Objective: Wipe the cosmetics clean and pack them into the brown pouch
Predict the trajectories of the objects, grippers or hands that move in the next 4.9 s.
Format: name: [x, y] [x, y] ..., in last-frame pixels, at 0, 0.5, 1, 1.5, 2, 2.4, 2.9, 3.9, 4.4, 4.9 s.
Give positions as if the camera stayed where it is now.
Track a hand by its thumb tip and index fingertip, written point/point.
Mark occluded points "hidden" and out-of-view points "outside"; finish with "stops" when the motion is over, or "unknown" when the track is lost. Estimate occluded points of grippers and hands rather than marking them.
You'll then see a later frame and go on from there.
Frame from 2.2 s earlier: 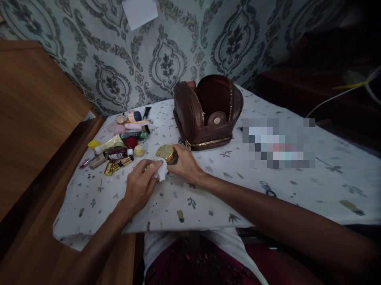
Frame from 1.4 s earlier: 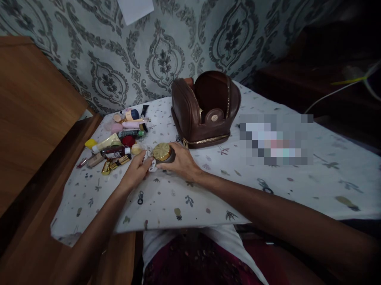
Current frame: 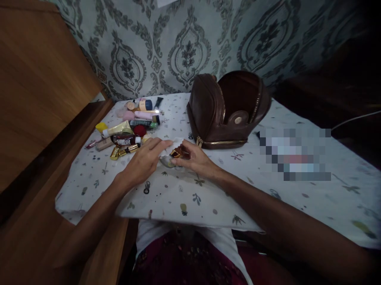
frosted jar with gold lid: [174, 156] [172, 154] [172, 153] [175, 152] [169, 155] [174, 150] [176, 151] [175, 143] [181, 147] [175, 166]
white wipe: [170, 150] [163, 153] [157, 147] [164, 157] [156, 152] [165, 157] [168, 156] [174, 159] [160, 160] [157, 155]
left hand: [157, 153]/[173, 146] [159, 150]/[161, 156] [158, 152]/[159, 142] [161, 158]/[173, 153] [159, 151]/[165, 146] [159, 159]/[173, 150] [161, 159]/[175, 151] [175, 169]/[184, 170] [163, 159]/[165, 154] [160, 157]/[161, 149]
right hand: [170, 160]/[173, 151] [169, 162]/[169, 144] [171, 161]/[170, 144] [171, 159]/[172, 143] [173, 164]/[170, 146] [174, 157]/[172, 139] [176, 153]/[177, 143] [182, 138]/[181, 147] [185, 137]/[184, 147] [177, 149]/[178, 158]

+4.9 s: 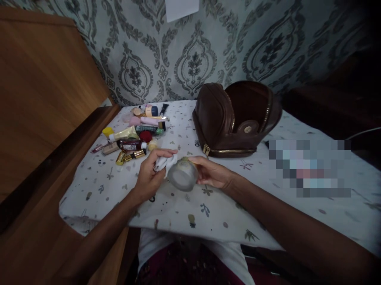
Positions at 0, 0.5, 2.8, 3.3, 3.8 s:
frosted jar with gold lid: [183, 174] [182, 161] hidden hidden hidden
right hand: [185, 158]/[186, 167] [186, 150]/[186, 157] unknown

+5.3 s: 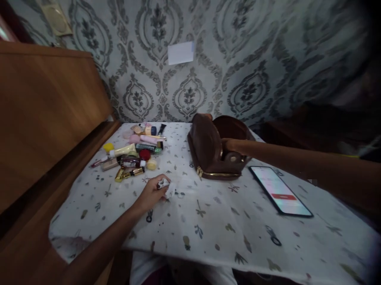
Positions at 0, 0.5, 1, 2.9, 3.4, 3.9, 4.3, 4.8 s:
white wipe: [166, 188] [166, 187] [146, 163] hidden hidden hidden [160, 176] [169, 177]
round pink jar: [128, 135] [128, 135] [128, 135] [128, 132] [129, 134] [144, 147] [161, 162] [174, 178]
left hand: [172, 187]/[169, 186] [170, 187]/[169, 184] [151, 165]/[151, 163] [128, 134]/[126, 129] [131, 138]/[129, 130] unknown

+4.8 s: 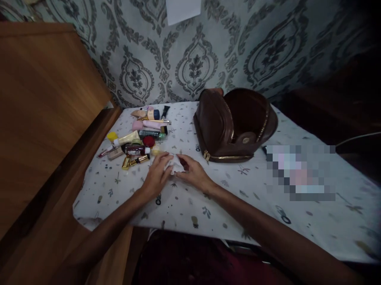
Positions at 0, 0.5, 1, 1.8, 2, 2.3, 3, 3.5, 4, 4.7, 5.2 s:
white wipe: [175, 165] [180, 167] [170, 169] [168, 171] [172, 168] [165, 166] [171, 171] [166, 171] [173, 168] [179, 162] [180, 166]
left hand: [169, 165]/[172, 158] [175, 167]/[180, 159] [168, 173]/[168, 169] [167, 166]/[170, 160] [169, 166]/[174, 159] [163, 165]/[167, 159] [165, 172]/[172, 161] [168, 171]/[170, 158] [168, 168]/[175, 154] [170, 166]/[181, 150] [174, 175]/[189, 170]
right hand: [174, 171]/[173, 157] [173, 174]/[174, 157] [172, 175]/[175, 159] [175, 172]/[171, 156] [175, 172]/[171, 154] [175, 172]/[170, 158] [175, 170]/[171, 163] [177, 162]/[179, 159] [179, 157]/[177, 156] [181, 157]/[176, 154] [186, 150]/[178, 153]

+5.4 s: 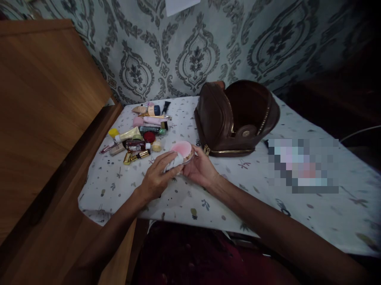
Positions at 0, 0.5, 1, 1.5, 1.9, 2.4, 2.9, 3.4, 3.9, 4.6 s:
white wipe: [174, 162] [178, 164] [168, 156] [175, 138] [182, 156] [186, 159] [187, 160] [186, 160] [189, 161] [176, 154]
round pink jar: [183, 152] [181, 160] [177, 153] [193, 132] [248, 71] hidden hidden hidden [240, 84] hidden
left hand: [171, 170]/[184, 168] [170, 168]/[182, 165] [173, 160]/[171, 146] [182, 147]/[180, 143] [189, 157]/[188, 156] [189, 163]/[188, 162] [187, 165]/[188, 164] [186, 165]/[187, 164] [187, 164]/[188, 164] [179, 155]/[181, 155]
right hand: [187, 145]/[181, 150] [180, 148]/[177, 155] [185, 146]/[179, 146] [198, 129]/[194, 126] [253, 67]/[256, 74] [231, 101]/[229, 93] [223, 102]/[225, 97] [223, 104]/[226, 99] [244, 78]/[239, 83] [176, 133]/[174, 138]

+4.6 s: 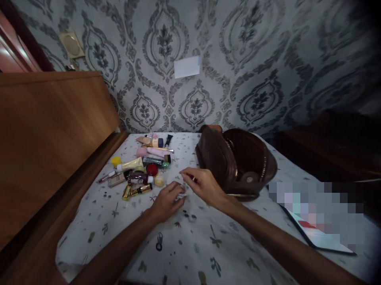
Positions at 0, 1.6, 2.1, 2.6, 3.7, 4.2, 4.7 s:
white wipe: [180, 194] hidden hidden [169, 216] hidden hidden hidden
square glittery rose-gold compact: [148, 142] [150, 140] [168, 170] [182, 212] [185, 212] [184, 212] [187, 213]
left hand: [184, 196]/[186, 196] [151, 148]/[153, 138] [167, 179]/[171, 163] [173, 221]/[173, 213] [175, 200]/[181, 195] [174, 207]/[182, 201] [179, 208]/[188, 205]
right hand: [183, 174]/[180, 178] [180, 175]/[178, 181] [184, 178]/[179, 174] [192, 210]/[189, 194] [183, 230]/[193, 183] [184, 230]/[191, 184] [184, 230]/[190, 185]

